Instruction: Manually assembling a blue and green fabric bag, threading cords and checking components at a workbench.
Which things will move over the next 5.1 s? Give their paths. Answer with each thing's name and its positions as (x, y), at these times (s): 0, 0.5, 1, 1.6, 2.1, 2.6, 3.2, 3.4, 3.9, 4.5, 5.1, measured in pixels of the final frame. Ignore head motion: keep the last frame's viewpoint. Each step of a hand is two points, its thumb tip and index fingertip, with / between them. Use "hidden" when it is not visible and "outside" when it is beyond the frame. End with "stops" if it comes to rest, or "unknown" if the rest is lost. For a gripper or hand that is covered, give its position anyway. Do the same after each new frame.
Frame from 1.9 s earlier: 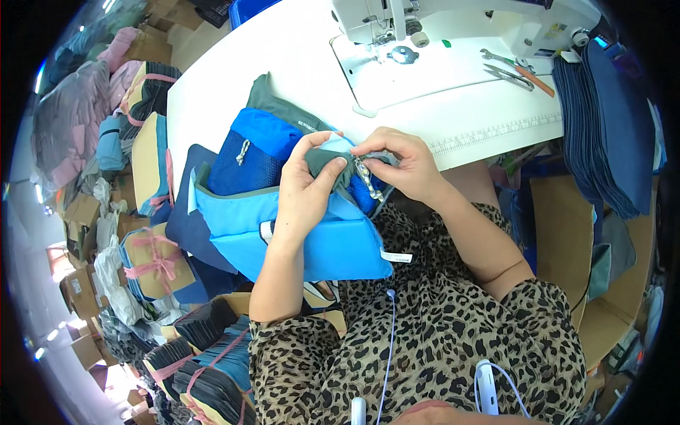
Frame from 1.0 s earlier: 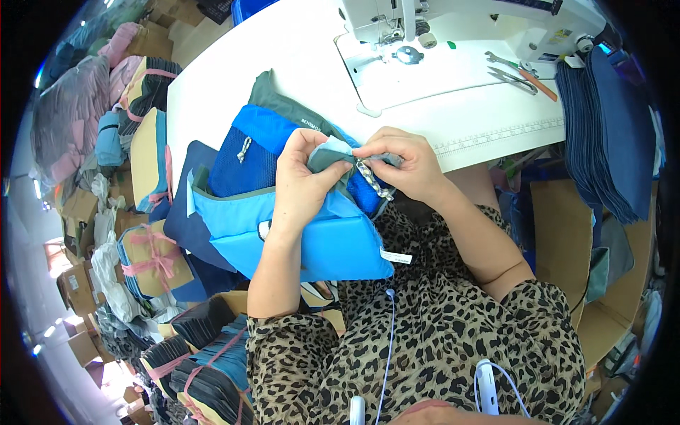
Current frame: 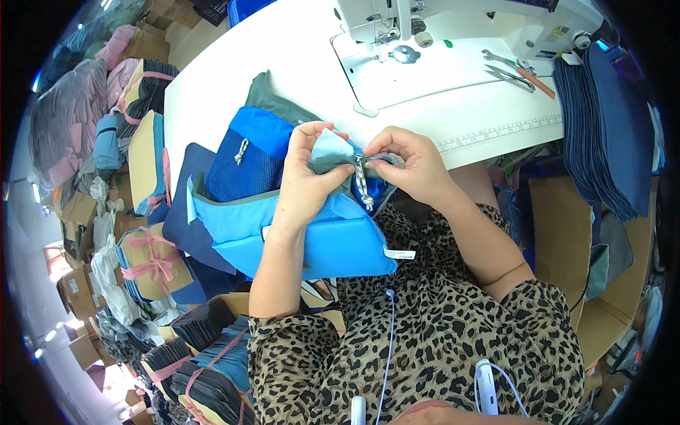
left hand: (353, 169)/(332, 126) (337, 161)/(339, 140) (339, 161)/(341, 147) (356, 160)/(349, 148) (352, 164)/(348, 160) stops

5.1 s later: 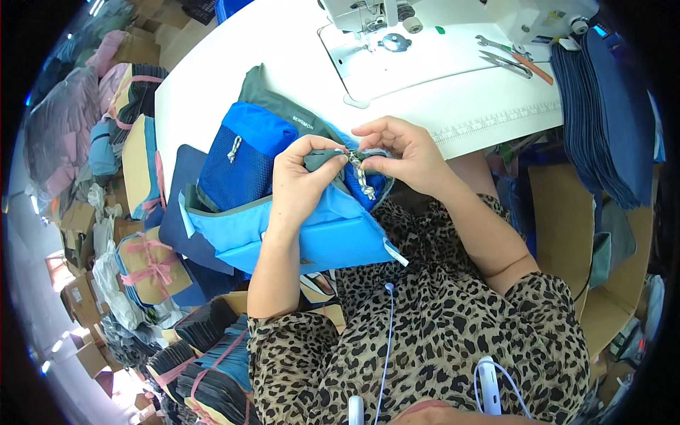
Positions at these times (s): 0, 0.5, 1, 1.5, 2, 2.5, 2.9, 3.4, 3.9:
zipper slider with braided cord pull: (361, 176) (363, 177) (364, 179) (361, 177) (358, 178) (352, 173) (353, 173) (352, 171) (341, 159)
left hand: (343, 157)/(341, 149) (344, 160)/(342, 149) (343, 164)/(336, 154) (342, 159)/(335, 150) (343, 156)/(333, 149) (339, 150)/(329, 140) (339, 150)/(327, 140) (338, 147)/(327, 138) (337, 145)/(324, 136)
right hand: (366, 167)/(355, 139) (361, 165)/(353, 150) (362, 164)/(354, 150) (358, 165)/(354, 150) (366, 168)/(359, 141) (360, 156)/(353, 146) (360, 156)/(350, 142) (357, 157)/(346, 142) (352, 149)/(343, 134)

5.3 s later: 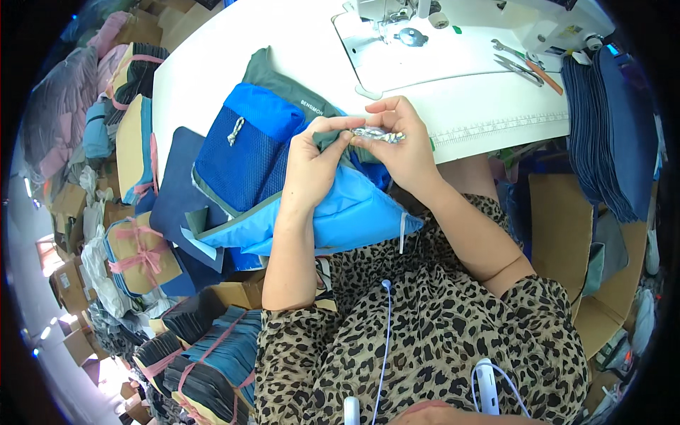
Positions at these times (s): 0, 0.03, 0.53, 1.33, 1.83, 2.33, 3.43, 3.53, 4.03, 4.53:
zipper slider with braided cord pull: (377, 135) (377, 133) (375, 127) (383, 143) (383, 141) (386, 142) (384, 149) (384, 154) stops
left hand: (350, 134)/(355, 120) (350, 134)/(355, 121) (351, 134)/(358, 124) (353, 137)/(346, 114) (352, 145)/(338, 105) (361, 157)/(338, 111) (359, 153)/(334, 119) (358, 154)/(336, 121) (351, 147)/(334, 110) (354, 145)/(328, 114)
right hand: (354, 138)/(370, 112) (355, 137)/(371, 111) (357, 136)/(370, 116) (365, 148)/(362, 135) (368, 147)/(361, 128) (371, 148)/(371, 136) (372, 150)/(361, 138) stops

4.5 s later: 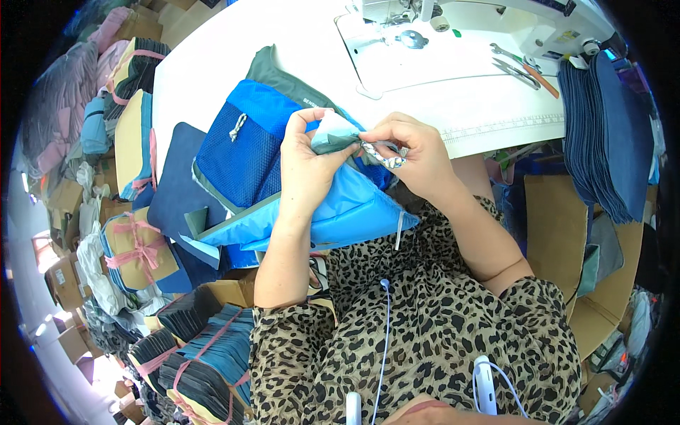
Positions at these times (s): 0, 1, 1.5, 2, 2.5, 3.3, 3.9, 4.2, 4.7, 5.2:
zipper slider with braided cord pull: (381, 156) (373, 129) (372, 123) (369, 116) (367, 114) (346, 136) (403, 147) (407, 146) (417, 131) (419, 134)
left hand: (355, 143)/(330, 112) (355, 144)/(345, 120) (356, 145)/(347, 119) (358, 143)/(341, 119) (355, 138)/(336, 116) (354, 140)/(349, 132) (372, 177)/(335, 152) (340, 124)/(330, 118) (340, 134)/(353, 125) (358, 140)/(343, 134)
right hand: (376, 147)/(364, 137) (376, 143)/(372, 137) (376, 140)/(372, 138) (372, 136)/(367, 131) (370, 137)/(365, 131) (371, 139)/(364, 133) (395, 134)/(384, 126) (358, 159)/(372, 141) (363, 133)/(370, 134) (371, 136)/(370, 132)

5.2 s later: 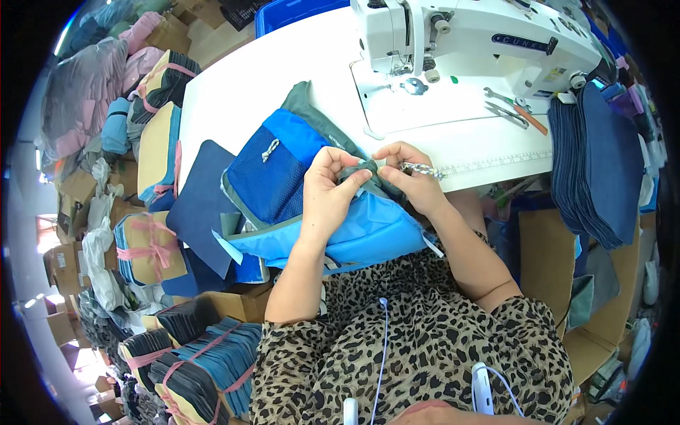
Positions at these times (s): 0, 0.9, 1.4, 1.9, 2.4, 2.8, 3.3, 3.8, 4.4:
zipper slider with braided cord pull: (422, 169) (422, 177) (400, 194) (406, 191) (401, 189) (423, 187) (414, 185) (413, 195) (417, 213)
left hand: (369, 172)/(357, 165) (368, 173)/(370, 171) (373, 175)/(375, 172) (368, 175)/(372, 171) (371, 179)/(374, 173) (370, 178)/(373, 172) (375, 190)/(378, 184) (372, 185)/(371, 177) (365, 202)/(363, 201)
right hand: (380, 169)/(380, 166) (383, 164)/(381, 163) (385, 171)/(381, 165) (386, 172)/(386, 165) (386, 170)/(384, 165) (388, 173)/(384, 165) (383, 174)/(383, 175) (380, 188)/(384, 179) (389, 194)/(389, 189)

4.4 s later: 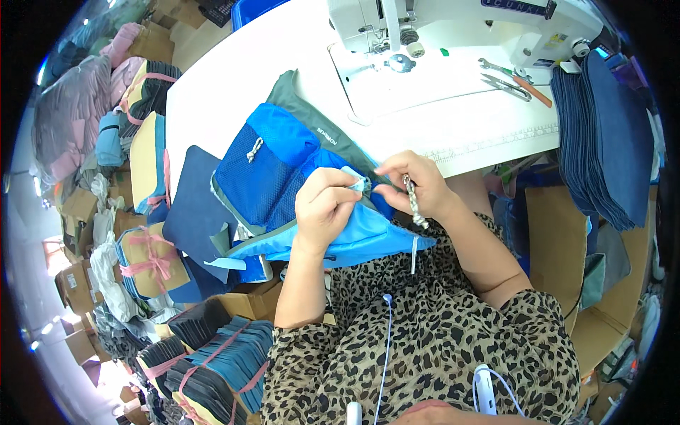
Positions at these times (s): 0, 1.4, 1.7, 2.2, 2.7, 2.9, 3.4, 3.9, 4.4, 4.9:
zipper slider with braided cord pull: (414, 203) (405, 215) (410, 216) (417, 209) (403, 207) (420, 207) (400, 214) (401, 203) (431, 170) (434, 162)
left hand: (357, 195)/(354, 195) (367, 200)/(360, 200) (371, 197)/(363, 198) (368, 197)/(363, 201) (369, 190)/(358, 195) (367, 187)/(357, 192) (369, 189)/(357, 193) (369, 191)/(358, 189) (360, 174)/(360, 171) (355, 169)/(356, 164)
right hand: (383, 184)/(382, 179) (379, 197)/(379, 191) (385, 200)/(384, 197) (382, 198)/(383, 191) (378, 189)/(379, 184) (384, 198)/(384, 195) (378, 193)/(374, 188) (375, 184)/(368, 177) (389, 159)/(397, 158) (415, 167)/(408, 167)

